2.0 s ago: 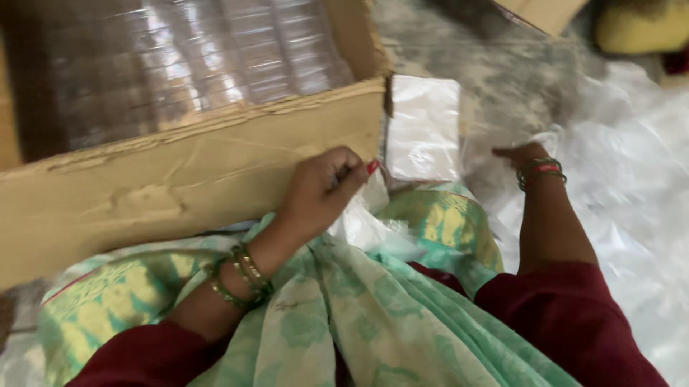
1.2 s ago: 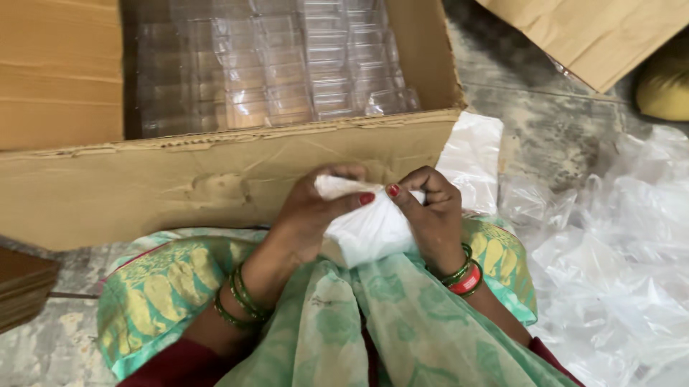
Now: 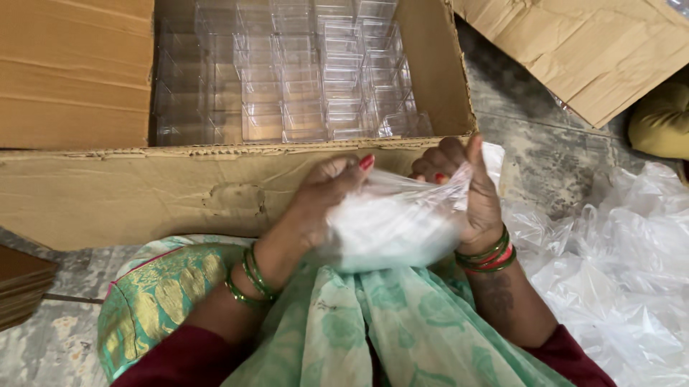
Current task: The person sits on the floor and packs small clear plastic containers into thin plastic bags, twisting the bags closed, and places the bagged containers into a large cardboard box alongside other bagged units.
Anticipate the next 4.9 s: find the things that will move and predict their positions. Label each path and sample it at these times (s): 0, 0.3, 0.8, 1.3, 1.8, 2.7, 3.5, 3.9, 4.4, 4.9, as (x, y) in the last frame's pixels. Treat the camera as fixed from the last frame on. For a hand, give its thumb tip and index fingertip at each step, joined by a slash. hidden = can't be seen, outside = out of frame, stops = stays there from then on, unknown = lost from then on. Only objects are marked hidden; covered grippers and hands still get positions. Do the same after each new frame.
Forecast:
bunch of thin white plastic bags: (382, 229) (375, 219) (374, 212) (343, 211) (356, 185) (462, 297) hidden hidden (433, 240) (308, 219)
single thin plastic bag: (431, 191) (420, 178) (421, 185) (407, 184) (417, 142) (512, 278) (492, 300) (504, 235) (545, 208) (539, 235)
small clear plastic container: (405, 126) (405, 126) (405, 126) (405, 126) (444, 191) (508, 298) (490, 315) (509, 225) (545, 204) (540, 236)
left hand: (363, 162)/(368, 178) (360, 143)/(362, 163) (355, 150)/(359, 174) (375, 128)/(374, 131) (401, 126)/(396, 126) (490, 240)/(484, 238) (484, 263)/(477, 257) (454, 251)/(454, 242) (464, 214)/(457, 204) (292, 189)/(265, 149)
right hand: (477, 136)/(461, 175) (479, 136)/(438, 130) (474, 149)/(453, 172) (449, 164)/(431, 178) (407, 110)/(412, 112) (543, 262)/(537, 255) (500, 325)/(480, 297) (536, 261)/(476, 230) (562, 225)/(525, 219) (552, 227)/(560, 254)

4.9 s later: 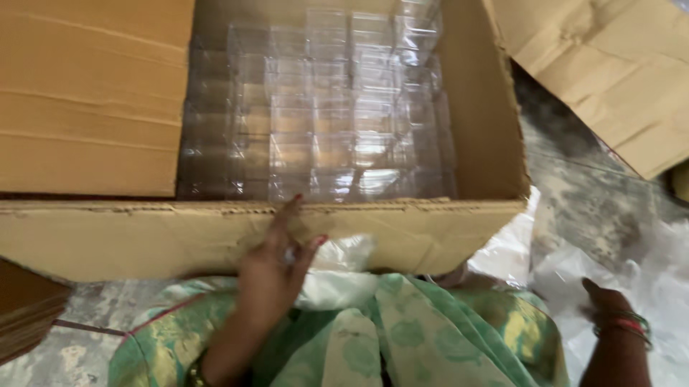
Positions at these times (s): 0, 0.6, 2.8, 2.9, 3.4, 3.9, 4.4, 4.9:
bunch of thin white plastic bags: (336, 274) hidden hidden hidden (209, 209) (275, 159) (275, 158) (291, 171)
small clear plastic container: hidden hidden (385, 92) (415, 158) (406, 204) (406, 204) hidden hidden
small clear plastic container: hidden hidden hidden hidden (333, 90) (434, 139) (450, 208) (408, 226)
left hand: (321, 239)/(295, 197) (339, 244)/(325, 220) (330, 268)/(332, 246) (329, 263)/(329, 240) (273, 119)/(245, 93) (296, 96)/(267, 105) (295, 97)/(268, 99) (297, 106)/(289, 117)
right hand: (581, 272)/(588, 300) (323, 56)/outside (404, 117)/(394, 83) (411, 153)/(397, 126) (310, 100)/(320, 66) (429, 123)/(417, 95) (429, 186)/(402, 158) (285, 82)/(309, 59)

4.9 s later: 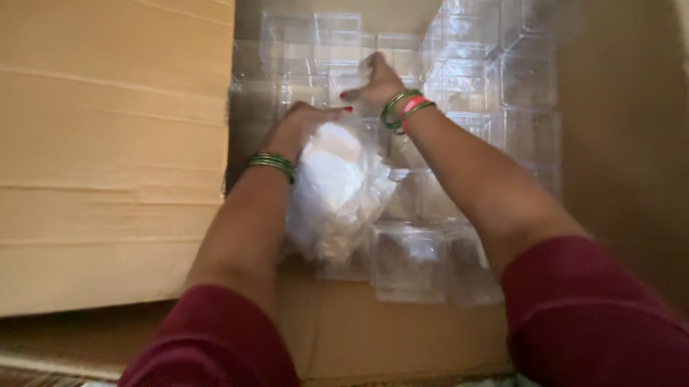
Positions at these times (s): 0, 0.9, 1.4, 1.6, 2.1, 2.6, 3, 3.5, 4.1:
bunch of thin white plastic bags: (334, 188) (309, 178) (289, 184) (295, 174) (275, 142) (313, 210) (315, 217) (284, 198) (241, 176)
small clear plastic container: hidden (405, 128) (516, 177) (585, 207) (577, 262) (514, 260) (514, 260) hidden hidden
small clear plastic container: hidden hidden (332, 132) (335, 129) (331, 92) (383, 145) hidden hidden hidden
small clear plastic container: hidden hidden hidden hidden hidden hidden (405, 190) (507, 252) (490, 265)
small clear plastic container: hidden hidden hidden hidden hidden hidden (352, 188) (329, 177) (326, 158)
left hand: (343, 111)/(333, 121) (345, 158)/(322, 128) (329, 153)/(303, 132) (333, 152)/(313, 115) (335, 127)/(311, 84) (372, 185)/(353, 160) (350, 204)/(335, 176) (318, 192)/(308, 163) (310, 172)/(310, 132)
right hand: (330, 86)/(360, 51) (379, 148)/(379, 97) unknown

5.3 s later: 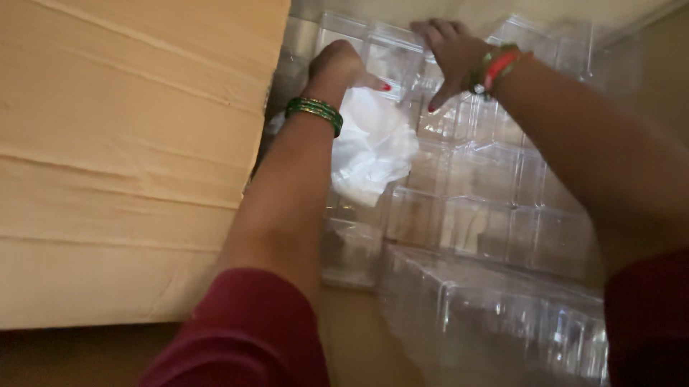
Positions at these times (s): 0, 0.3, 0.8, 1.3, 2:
bunch of thin white plastic bags: (368, 142) (357, 142) (338, 214) (296, 381) (267, 197)
small clear plastic container: (447, 81) (451, 90) outside (634, 316) (686, 354)
small clear plastic container: (382, 65) (386, 71) (409, 144) (452, 281) (465, 283)
left hand: (387, 88)/(347, 61) (398, 87)/(379, 57) unknown
right hand: (427, 111)/(410, 17) (442, 126)/(442, 45) outside (602, 366)/(610, 249) outside

